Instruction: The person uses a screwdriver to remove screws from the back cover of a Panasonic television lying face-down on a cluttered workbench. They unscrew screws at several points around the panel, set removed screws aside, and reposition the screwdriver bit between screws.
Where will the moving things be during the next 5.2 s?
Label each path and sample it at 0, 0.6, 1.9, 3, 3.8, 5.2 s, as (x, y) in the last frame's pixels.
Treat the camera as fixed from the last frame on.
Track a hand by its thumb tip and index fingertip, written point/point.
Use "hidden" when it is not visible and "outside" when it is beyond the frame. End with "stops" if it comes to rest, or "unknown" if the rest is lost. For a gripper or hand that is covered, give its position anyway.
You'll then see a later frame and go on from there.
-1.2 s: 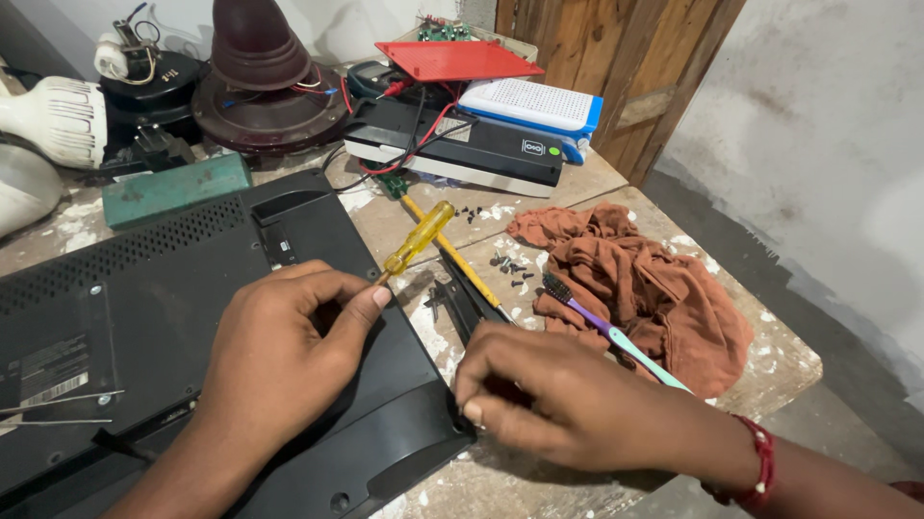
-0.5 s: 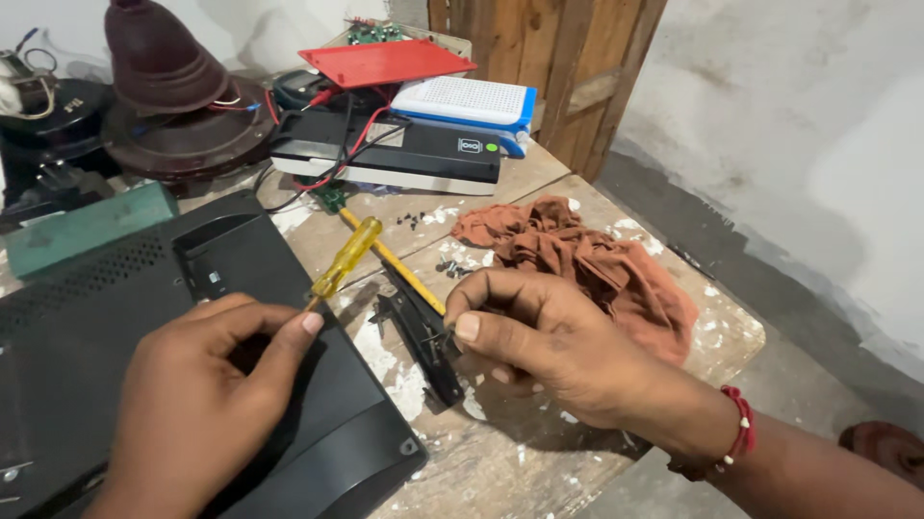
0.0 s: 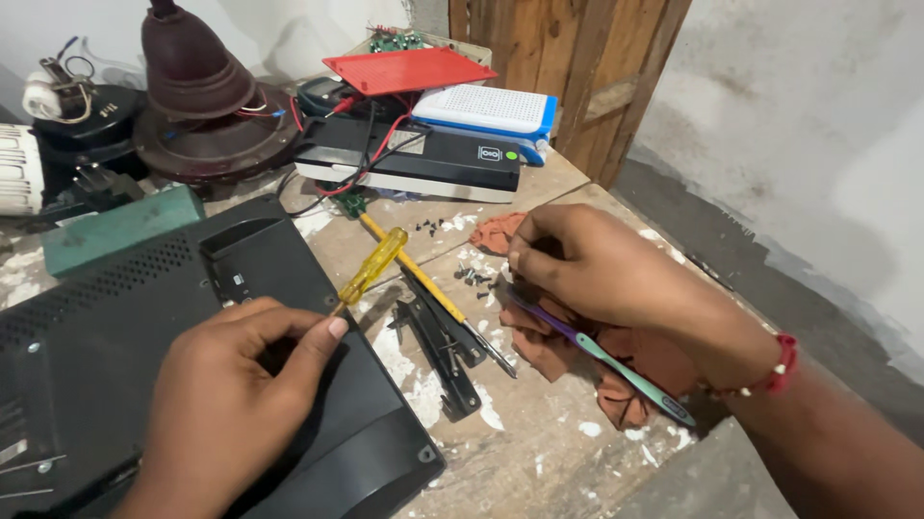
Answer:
small screwdriver with translucent yellow handle: (367, 274) (371, 272) (341, 280) outside outside outside
left hand: (338, 327)/(321, 330) (334, 328)/(323, 330) (308, 332)/(301, 324) outside outside outside
right hand: (510, 257)/(521, 268) (490, 275)/(500, 276) (355, 240)/(368, 239) outside outside outside

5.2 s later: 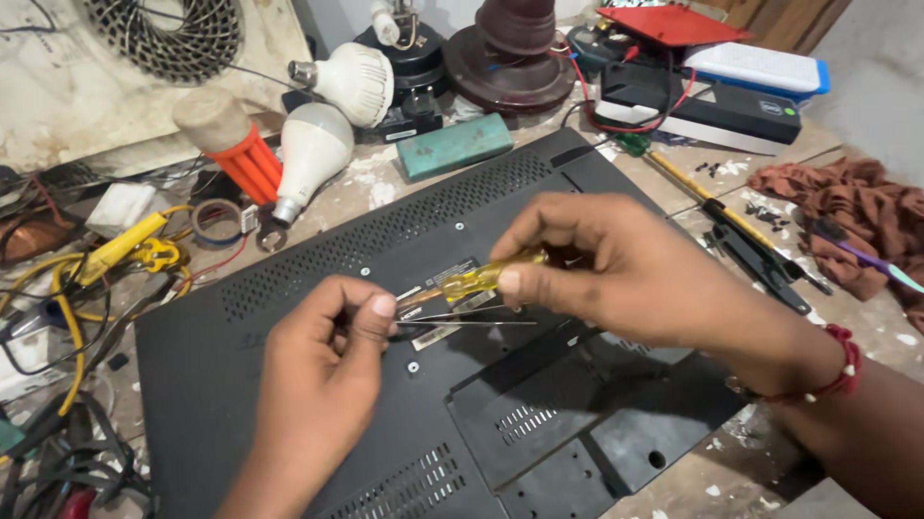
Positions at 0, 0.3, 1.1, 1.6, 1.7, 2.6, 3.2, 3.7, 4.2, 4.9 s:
small screwdriver with translucent yellow handle: (468, 284) (463, 293) (530, 399) (536, 467) (538, 468) (522, 517) outside (506, 501) (471, 451) (447, 405)
left hand: (388, 303)/(389, 322) (375, 298)/(382, 309) (451, 448)/(451, 430) (441, 426)/(437, 412) (441, 429)/(436, 414) (438, 448)/(432, 428) (439, 464)/(428, 446) (442, 457)/(435, 442) (452, 445)/(452, 438) (434, 446)/(441, 401)
right hand: (502, 282)/(492, 267) (500, 311)/(498, 270) (570, 363)/(549, 346) (556, 428)/(550, 406) (561, 432)/(554, 408) (538, 518)/(531, 465) outside (514, 489)/(508, 447) (481, 410)/(479, 386) (456, 382)/(459, 358)

